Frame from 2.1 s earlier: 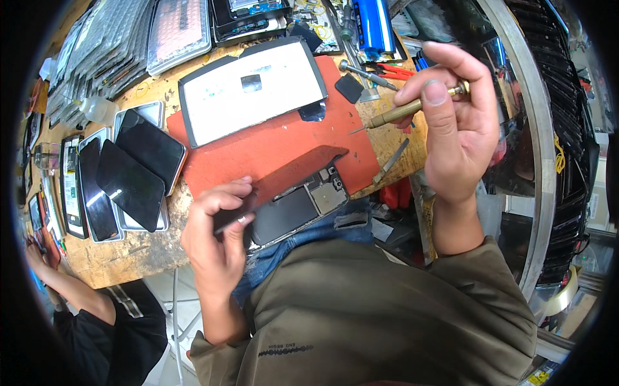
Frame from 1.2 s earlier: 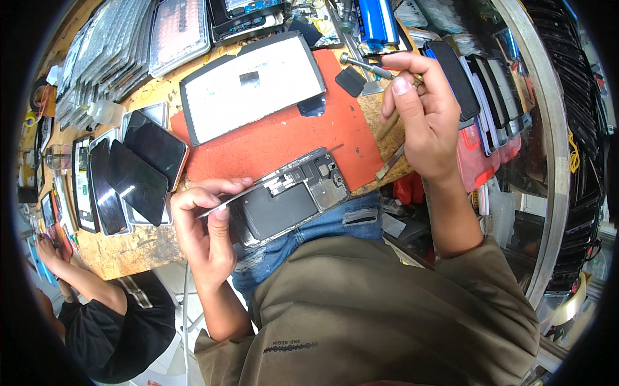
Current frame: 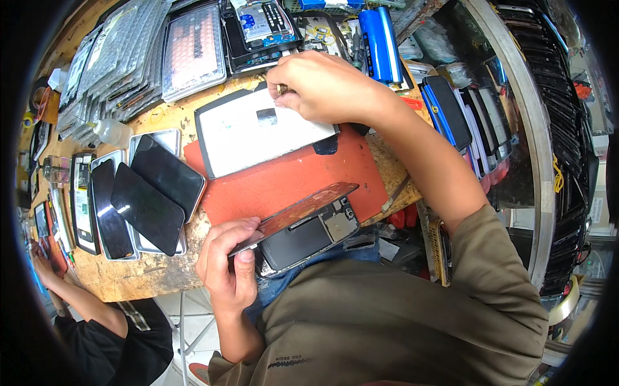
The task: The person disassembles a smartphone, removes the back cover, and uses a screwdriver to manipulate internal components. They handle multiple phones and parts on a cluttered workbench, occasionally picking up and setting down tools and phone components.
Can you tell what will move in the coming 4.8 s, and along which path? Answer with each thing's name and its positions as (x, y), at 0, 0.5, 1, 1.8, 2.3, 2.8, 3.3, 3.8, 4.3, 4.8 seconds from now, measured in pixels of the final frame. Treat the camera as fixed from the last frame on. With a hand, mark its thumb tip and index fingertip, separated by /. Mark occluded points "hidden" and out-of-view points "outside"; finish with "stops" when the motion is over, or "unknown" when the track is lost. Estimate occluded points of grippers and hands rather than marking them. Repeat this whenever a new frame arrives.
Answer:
brass precision screwdriver: (282, 90) (301, 88) hidden hidden hidden (354, 108) (362, 118) (379, 170) (346, 208) (344, 212)
opened smartphone with hinged screen: (302, 229) (299, 230) (286, 223) (283, 225) (287, 227) (301, 221) (300, 215) stops
left hand: (252, 245)/(248, 229) (248, 241)/(246, 224) (229, 229)/(210, 202) (241, 231)/(214, 199) (238, 237)/(227, 212) (260, 235)/(256, 220) (275, 230)/(273, 223) (284, 225)/(279, 221) (288, 230)/(281, 225) (287, 232)/(283, 229)
right hand: (282, 97)/(283, 91) (298, 93)/(293, 83) (336, 219)/(315, 216) (320, 222)/(307, 217) (324, 238)/(313, 227) (351, 101)/(348, 74) (368, 109)/(366, 83) (391, 167)/(394, 136) (350, 203)/(348, 180) (347, 205)/(342, 183)

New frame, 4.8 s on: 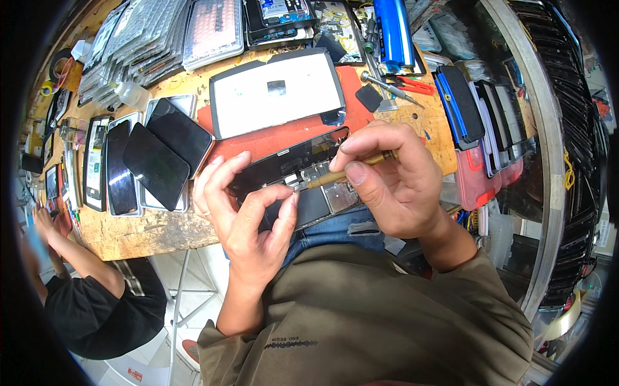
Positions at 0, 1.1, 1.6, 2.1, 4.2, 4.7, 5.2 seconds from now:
brass precision screwdriver: (341, 174) (341, 177) (339, 171) (337, 169) (357, 147) (328, 172) (327, 173)
right hand: (345, 168)/(341, 144) (346, 172)/(342, 150) (330, 172)/(315, 150) (330, 168)/(315, 148) (360, 138)/(367, 94) (329, 161)/(328, 123) (326, 163)/(326, 125)

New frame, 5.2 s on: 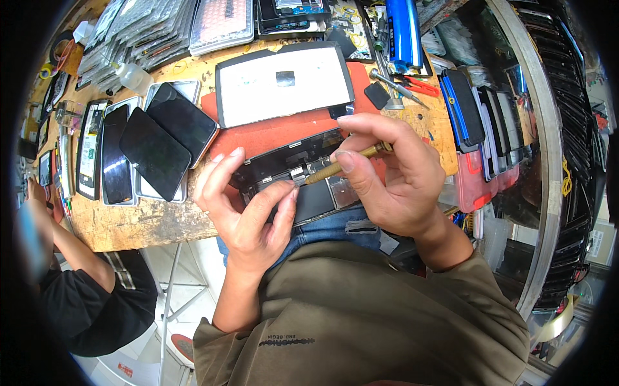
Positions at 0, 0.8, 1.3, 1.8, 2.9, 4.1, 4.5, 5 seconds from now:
brass precision screwdriver: (339, 167) (336, 168) (359, 160) hidden (349, 61) (306, 139) stops
left hand: (287, 192)/(285, 186) (291, 194)/(279, 182) (280, 198)/(261, 172) (277, 197)/(264, 176) (277, 213)/(271, 203) (278, 188)/(272, 180) stops
right hand: (337, 157)/(341, 118) (337, 159)/(339, 118) (364, 176)/(355, 139) (357, 180)/(352, 147) (342, 42)/(352, 9) (295, 147)/(284, 112) (292, 149)/(282, 118) (290, 152)/(277, 124)

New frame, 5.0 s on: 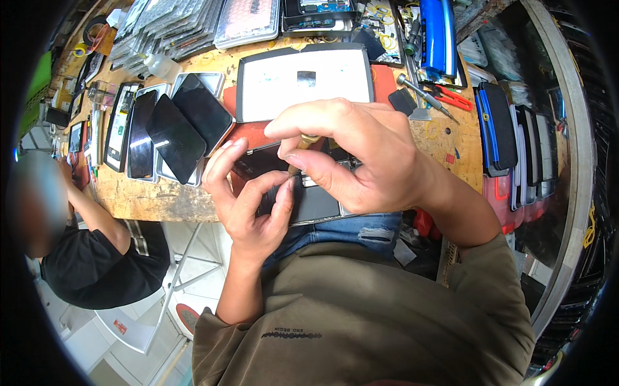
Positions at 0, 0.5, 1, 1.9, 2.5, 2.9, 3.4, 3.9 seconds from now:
brass precision screwdriver: (302, 147) (302, 147) (304, 152) hidden hidden hidden (338, 164) (289, 76)
opened smartphone with hinged screen: (304, 189) (302, 189) (300, 189) (302, 189) (299, 189) (304, 184) (311, 184) (318, 195)
right hand: (290, 156)/(273, 129) (289, 156)/(271, 128) (294, 163)/(278, 146) (317, 182)/(307, 175) (321, 198)/(308, 173) (329, 187)/(309, 160) (335, 171)/(308, 134) (304, 71)/(279, 54)

